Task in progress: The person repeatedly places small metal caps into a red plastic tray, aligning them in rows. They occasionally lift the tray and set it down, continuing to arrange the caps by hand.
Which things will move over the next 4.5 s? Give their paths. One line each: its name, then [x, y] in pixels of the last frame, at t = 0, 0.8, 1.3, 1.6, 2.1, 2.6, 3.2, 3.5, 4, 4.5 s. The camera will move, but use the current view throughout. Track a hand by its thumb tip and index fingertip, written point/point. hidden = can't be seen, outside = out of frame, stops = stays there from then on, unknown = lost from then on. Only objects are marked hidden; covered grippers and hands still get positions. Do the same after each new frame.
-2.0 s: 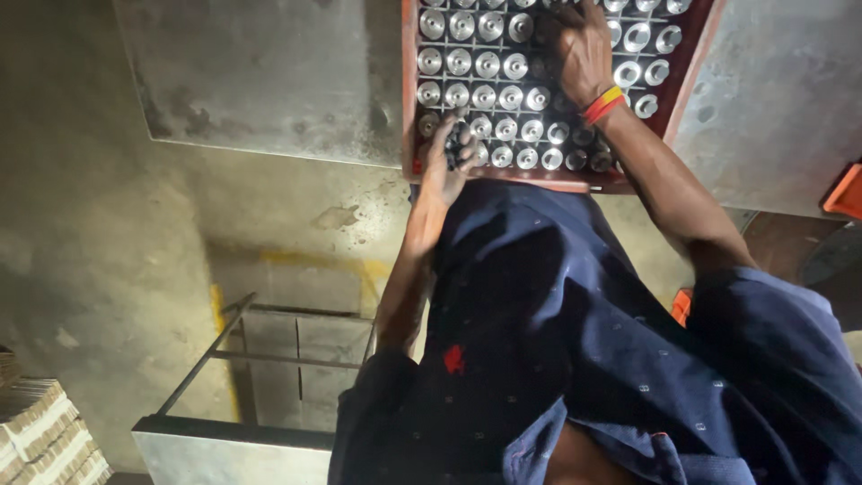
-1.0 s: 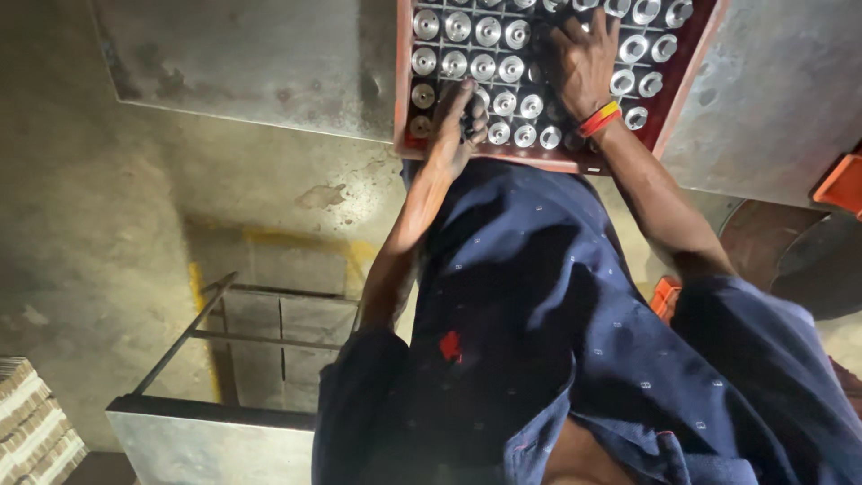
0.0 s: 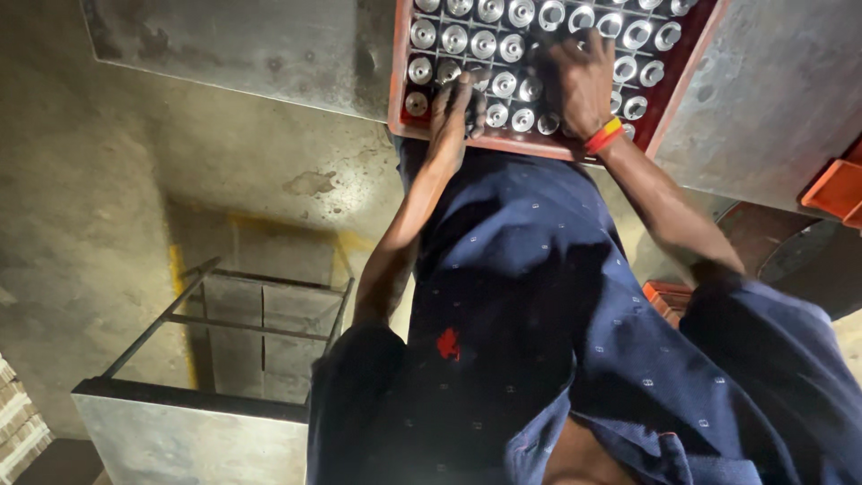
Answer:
handful of small dark caps: [471, 110] [468, 121] [502, 120] [471, 121] [490, 124] [462, 123] [487, 118] [465, 113] [480, 114] [470, 113]
left hand: [468, 76]/[486, 72] [461, 87]/[480, 93] [511, 115]/[521, 97] [462, 96]/[479, 97] [485, 102]/[500, 95] [458, 91]/[473, 105] [493, 103]/[502, 92] [462, 83]/[477, 89] [483, 95]/[498, 74] [467, 84]/[484, 81]
right hand: [545, 70]/[542, 41] [550, 110]/[543, 89] [518, 128]/[517, 103] [538, 135]/[547, 130] [525, 128]/[534, 106] [529, 120]/[532, 111] [507, 125]/[515, 97] [534, 94]/[536, 81] [507, 105]/[514, 75] [549, 73]/[529, 50]

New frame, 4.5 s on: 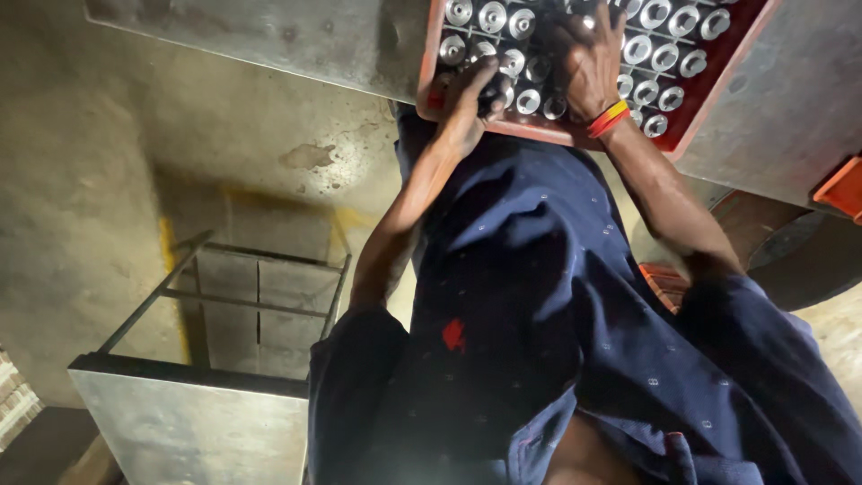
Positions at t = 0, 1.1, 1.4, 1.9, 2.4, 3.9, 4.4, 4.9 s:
handful of small dark caps: [489, 93] [490, 88] [491, 80] [497, 68] [507, 69] [484, 79] [462, 69] hidden
left hand: [488, 62]/[505, 59] [492, 53]/[506, 56] [496, 47]/[513, 42] [498, 35]/[513, 32] [501, 36]/[511, 4] [431, 24]/[507, 6] [397, 22]/outside [419, 30]/outside
right hand: [573, 52]/[553, 26] [591, 17]/outside [569, 21]/outside outside outside [530, 30]/[526, 21] outside [503, 73]/[510, 42]

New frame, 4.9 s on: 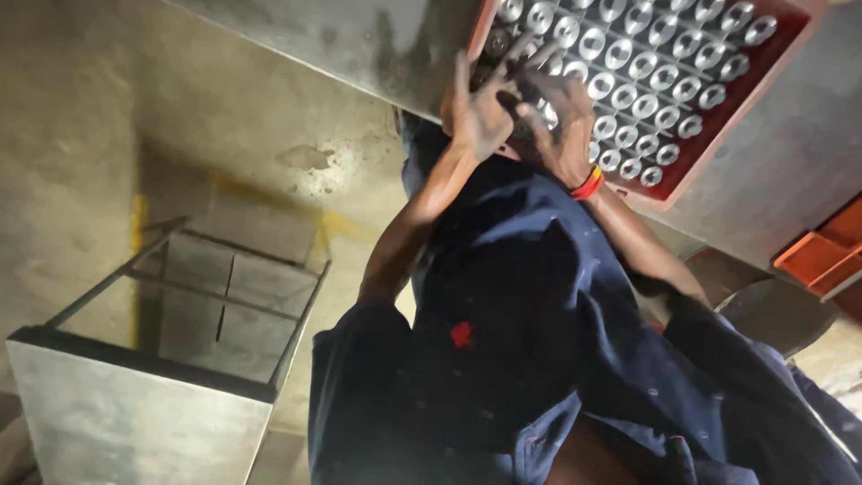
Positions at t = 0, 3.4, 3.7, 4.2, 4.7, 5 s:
handful of small dark caps: hidden hidden [508, 114] [498, 101] [487, 111] [495, 126]
left hand: [450, 55]/[530, 37] [450, 61]/[407, 31] [505, 78]/[532, 78] [512, 57]/[516, 64] [499, 72]/[507, 69] [512, 97]/[520, 89]

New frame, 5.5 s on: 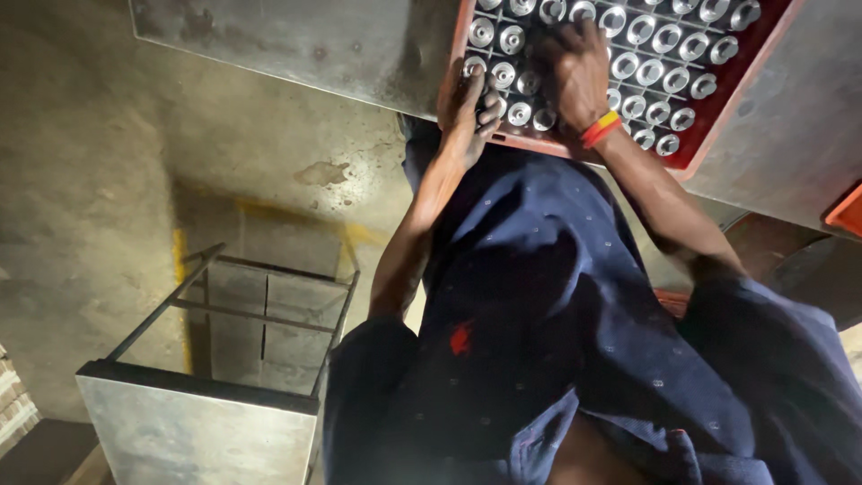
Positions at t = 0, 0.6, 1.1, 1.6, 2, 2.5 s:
handful of small dark caps: [482, 106] [478, 117] [500, 115] [482, 117] [474, 117] hidden
left hand: [477, 72]/[481, 76] [475, 82]/[488, 94] [492, 74]/[510, 117] [479, 85]/[494, 96] [469, 79]/[481, 98] [467, 62]/[468, 61]
right hand: [533, 68]/[537, 35] [548, 105]/[551, 80] [524, 109]/[540, 76] [540, 103]/[550, 82] [504, 125]/[501, 108] [573, 95]/[582, 73]

